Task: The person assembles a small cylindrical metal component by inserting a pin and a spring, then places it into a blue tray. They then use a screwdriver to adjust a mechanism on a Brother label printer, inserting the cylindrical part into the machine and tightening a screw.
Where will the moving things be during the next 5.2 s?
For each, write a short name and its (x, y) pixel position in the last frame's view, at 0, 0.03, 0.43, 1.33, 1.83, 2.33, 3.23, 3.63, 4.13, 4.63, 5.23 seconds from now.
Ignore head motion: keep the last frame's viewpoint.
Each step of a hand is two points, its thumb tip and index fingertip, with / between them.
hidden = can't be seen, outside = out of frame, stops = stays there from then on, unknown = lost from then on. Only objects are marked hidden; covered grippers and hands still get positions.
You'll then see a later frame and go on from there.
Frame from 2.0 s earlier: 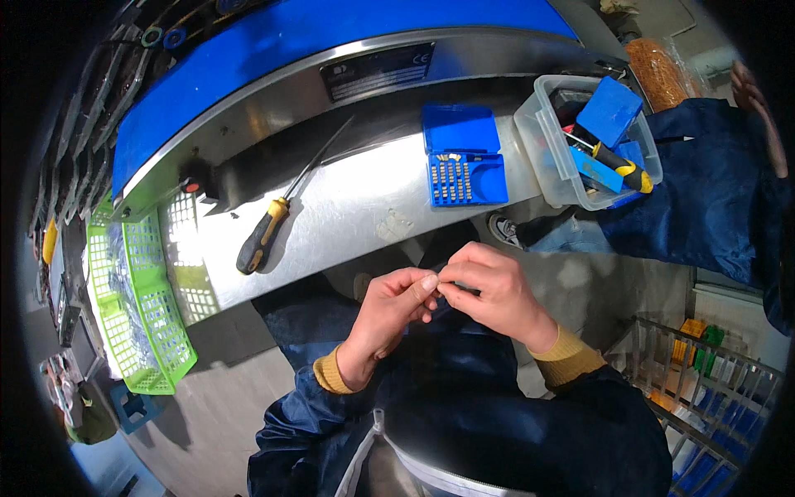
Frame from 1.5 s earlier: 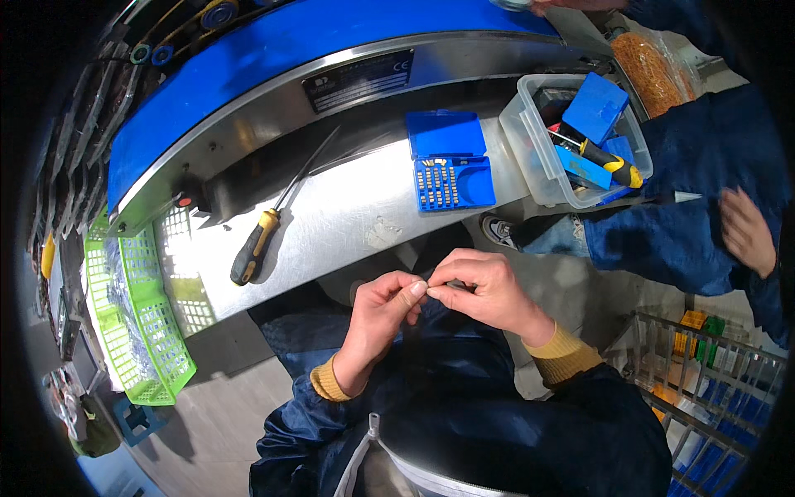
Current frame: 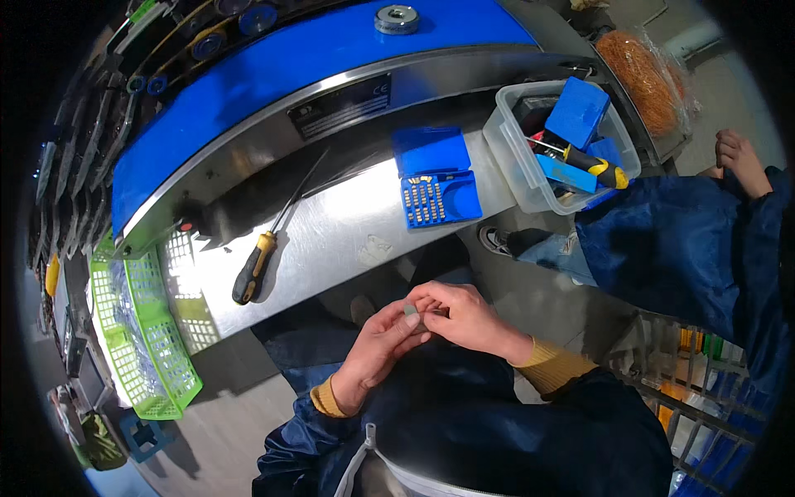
small cylindrical metal holder: (414, 314) (413, 314) (410, 314) (386, 332) (384, 332) (384, 326) (380, 283) (378, 262) (377, 274) (375, 285) (374, 285)
tiny brass type piece: hidden hidden (429, 233) (426, 180) hidden hidden hidden hidden hidden hidden hidden
left hand: (408, 309)/(426, 304) (411, 311)/(425, 302) (404, 303)/(412, 305) (392, 299)/(386, 315) (390, 298)/(384, 315) (388, 289)/(384, 305) (389, 259)/(392, 269) (398, 250)/(400, 255) (390, 266)/(393, 272) (395, 275)/(396, 278) (394, 276)/(397, 278)
right hand: (423, 316)/(413, 302) (423, 315)/(413, 300) (440, 242)/(437, 231) (437, 176)/(442, 175) (419, 178)/(426, 175) (418, 174)/(423, 170) (429, 166)/(431, 171) (426, 158)/(427, 151) (412, 152)/(418, 153) (422, 206)/(426, 202) (422, 205)/(427, 202)

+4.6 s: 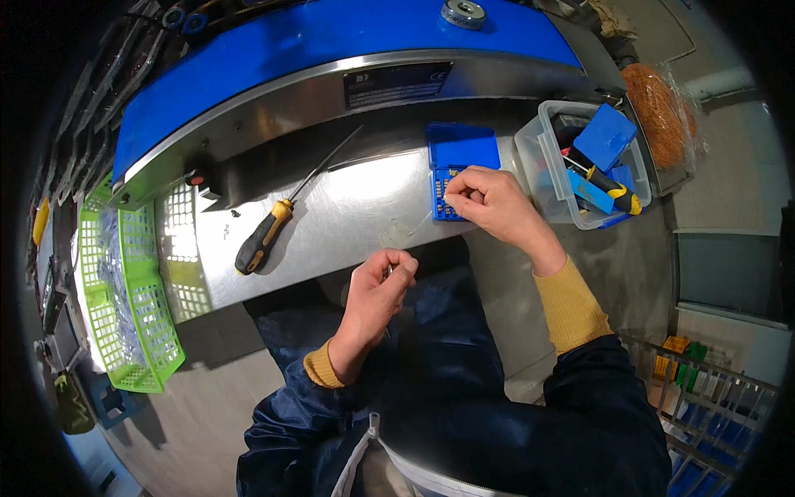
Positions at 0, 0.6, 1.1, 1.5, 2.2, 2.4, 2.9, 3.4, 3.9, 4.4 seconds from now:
right hand: (449, 198)/(453, 196) (448, 198)/(454, 196) (483, 163)/(483, 156) (466, 160)/(461, 154) (454, 170)/(454, 168) (454, 170)/(459, 170) (480, 167)/(475, 154) (454, 210)/(453, 202) (450, 203)/(447, 197) (421, 171)/(416, 158)

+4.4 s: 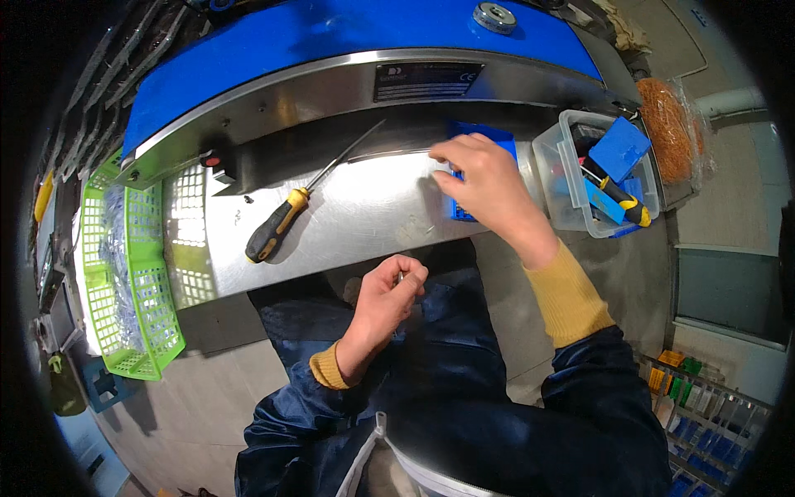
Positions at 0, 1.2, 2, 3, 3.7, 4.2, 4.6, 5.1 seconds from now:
metal tweezers: (381, 154) (527, 165) (522, 161) (529, 169) (507, 178) (531, 190) (541, 195) (528, 177)
small cylindrical metal holder: (400, 277) hidden hidden (406, 254) (422, 195) hidden hidden hidden
left hand: (422, 270)/(422, 274) (421, 282)/(420, 287) (420, 280)/(419, 285) (433, 244)/(434, 241) (452, 201)/(448, 195) (445, 216)/(446, 209) stops
right hand: (441, 170)/(437, 156) (514, 168)/(517, 157) (513, 161)/(514, 156) (523, 165)/(521, 159) (511, 173)/(506, 168) (523, 187)/(521, 180) (532, 194)/(530, 185) (513, 177)/(518, 168)

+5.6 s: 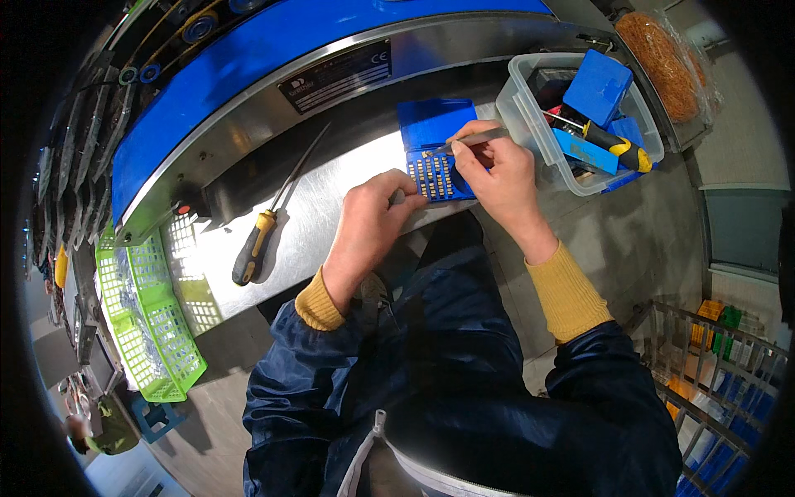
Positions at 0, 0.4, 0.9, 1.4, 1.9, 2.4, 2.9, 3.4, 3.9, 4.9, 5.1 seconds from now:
metal tweezers: (472, 139) (492, 149) (494, 165) (496, 163) (500, 166) (483, 197) (500, 188) (504, 182) (500, 156) (463, 145) (466, 145)
small cylindrical metal holder: (397, 198) (369, 197) (404, 206) (388, 199) (372, 191) (385, 199) hidden hidden hidden hidden hidden
left hand: (419, 200)/(410, 193) (400, 190)/(398, 186) (424, 208)/(410, 197) (416, 204)/(413, 197) (401, 188)/(396, 186) (418, 194)/(417, 196) (406, 210)/(406, 202) (409, 209)/(409, 201) (409, 209)/(409, 198) (399, 233)/(418, 197) (403, 226)/(415, 194)
right hand: (457, 147)/(459, 136) (471, 155)/(472, 144) (476, 171)/(476, 157) (478, 166)/(481, 153) (480, 172)/(482, 157) (462, 200)/(460, 186) (475, 192)/(475, 175) (479, 187)/(478, 169) (475, 162)/(479, 146) (446, 152)/(451, 141) (447, 153)/(451, 143)

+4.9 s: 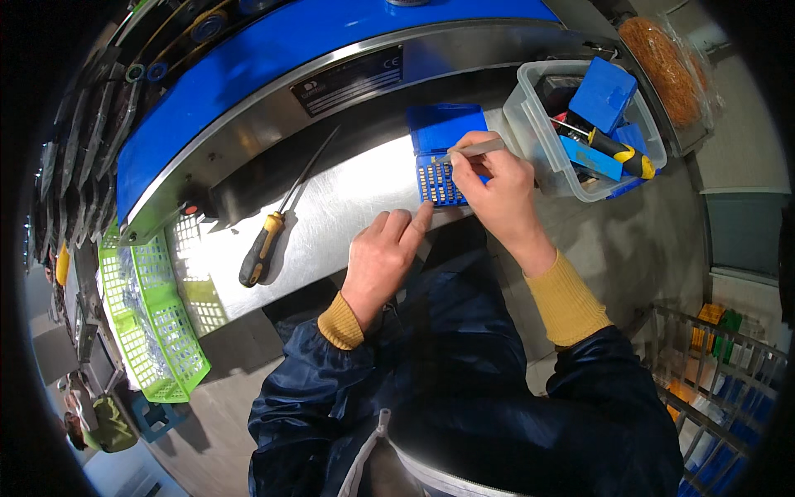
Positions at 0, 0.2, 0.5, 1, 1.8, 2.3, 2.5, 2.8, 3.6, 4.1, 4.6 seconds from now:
metal tweezers: (472, 150) (475, 150) (467, 150) (487, 139) (514, 172) (523, 176) (529, 169) (509, 148) (506, 154) stops
left hand: (407, 236)/(426, 201) (411, 230)/(423, 198) (414, 226)/(421, 201) (424, 185)/(416, 168) (418, 209)/(423, 200) (423, 215)/(423, 200) (420, 213)/(422, 203) (425, 208)/(427, 201) (430, 213)/(425, 200) (406, 217)/(401, 207) (397, 221)/(392, 210)
right hand: (455, 157)/(460, 147) (456, 158)/(460, 148) (453, 156)/(458, 147) (480, 135)/(480, 130) (505, 169)/(504, 159) (512, 175)/(513, 163) (513, 170)/(518, 161) (497, 153)/(503, 144) (492, 156)/(497, 149) (484, 155)/(490, 147) (485, 161)/(489, 142)

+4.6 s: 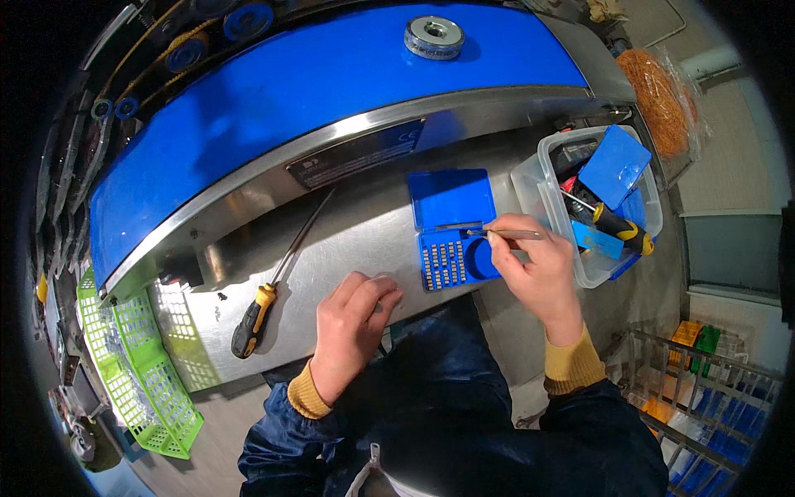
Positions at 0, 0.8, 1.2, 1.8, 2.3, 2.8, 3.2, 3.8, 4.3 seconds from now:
blue hinged case of brass type: (455, 229) (455, 229) (455, 229) (455, 229) (455, 229) (455, 229) (455, 229) (444, 217) (429, 233)
metal tweezers: (509, 234) (498, 255) (530, 275) (544, 279) (545, 280) (485, 335) (492, 305) (484, 172) (488, 199)
small cylindrical metal holder: hidden (383, 288) hidden hidden hidden hidden (411, 355) (433, 322) (404, 326)
left hand: (396, 295)/(393, 286) (414, 270)/(411, 262) (421, 266)/(423, 259) (416, 264)/(422, 258) (402, 288)/(414, 268) (423, 347)/(428, 355) (398, 335)/(408, 328) (437, 310)/(441, 292) (406, 313)/(409, 293)
right hand: (492, 239)/(499, 221) (497, 253)/(494, 241) (528, 275)/(528, 261) (536, 280)/(542, 263) (536, 281)/(542, 265) (479, 342)/(469, 340) (468, 317)/(469, 313) (475, 187)/(486, 182) (474, 217)/(483, 187)

